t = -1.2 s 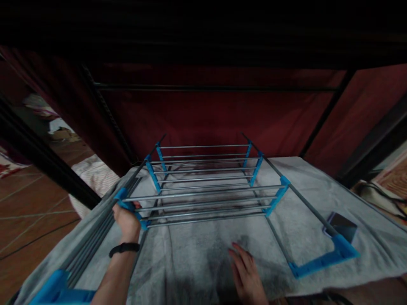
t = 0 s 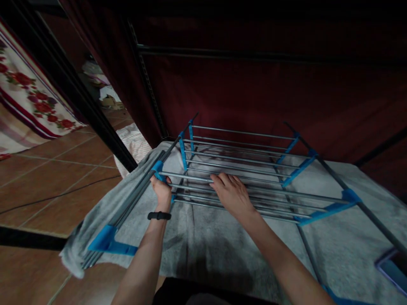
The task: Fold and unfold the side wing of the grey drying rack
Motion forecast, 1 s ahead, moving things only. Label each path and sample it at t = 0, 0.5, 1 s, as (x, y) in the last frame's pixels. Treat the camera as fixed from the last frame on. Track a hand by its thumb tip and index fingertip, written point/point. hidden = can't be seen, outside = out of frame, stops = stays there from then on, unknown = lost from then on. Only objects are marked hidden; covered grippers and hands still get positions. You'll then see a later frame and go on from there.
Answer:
left hand: (149, 172)/(164, 175) (148, 171)/(163, 177) (153, 178)/(168, 186)
right hand: (212, 186)/(211, 180) (209, 184)/(207, 181) (213, 197)/(210, 189)

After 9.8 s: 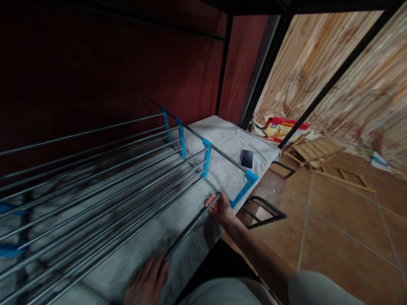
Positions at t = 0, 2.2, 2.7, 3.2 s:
grey drying rack with blue connectors: (130, 191) (130, 191) (126, 205) (121, 195)
grey metal rod: (181, 237) (165, 255) stops
left hand: (154, 276)/(165, 263) outside outside outside
right hand: (220, 191)/(215, 197) (210, 185)/(214, 181) (203, 177)/(207, 172) (201, 171)/(202, 167)

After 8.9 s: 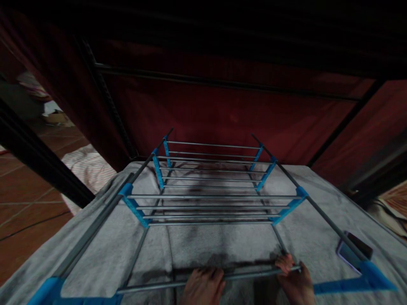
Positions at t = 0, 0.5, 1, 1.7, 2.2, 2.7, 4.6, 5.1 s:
grey drying rack with blue connectors: (210, 195) (210, 195) (210, 195) (210, 195) (210, 195) (219, 193) (214, 200) (214, 200)
grey metal rod: (213, 279) (216, 278) (223, 282) (226, 284) (228, 283) (228, 286) (218, 299) (226, 300)
right hand: (296, 262)/(292, 262) (285, 263)/(279, 266) (294, 279)/(285, 280) (286, 276)/(288, 278) (287, 282)/(286, 281) outside/(311, 287) outside/(325, 304) outside/(239, 297)

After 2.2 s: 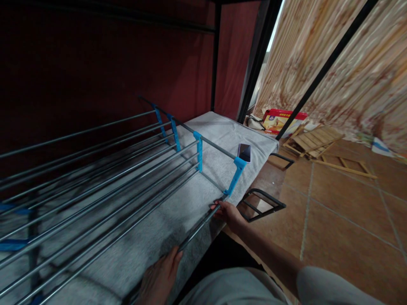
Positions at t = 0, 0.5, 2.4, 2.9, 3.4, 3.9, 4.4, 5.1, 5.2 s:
grey drying rack with blue connectors: (130, 186) (135, 187) (132, 199) (132, 199) (132, 199) (133, 200) (131, 201) stops
grey metal rod: (182, 247) (184, 248) (178, 266) (184, 259) (188, 255) (188, 254) stops
left hand: (175, 257)/(179, 251) (178, 257)/(181, 250) (189, 259)/(192, 253) (189, 264)/(188, 260) outside outside unknown
right hand: (218, 204)/(217, 204) (233, 202)/(231, 193) (237, 202)/(238, 195) (208, 240)/(192, 246) (208, 241)/(195, 246) (211, 237)/(195, 244) (213, 234)/(197, 242) (213, 234)/(194, 243) (213, 234)/(194, 243)

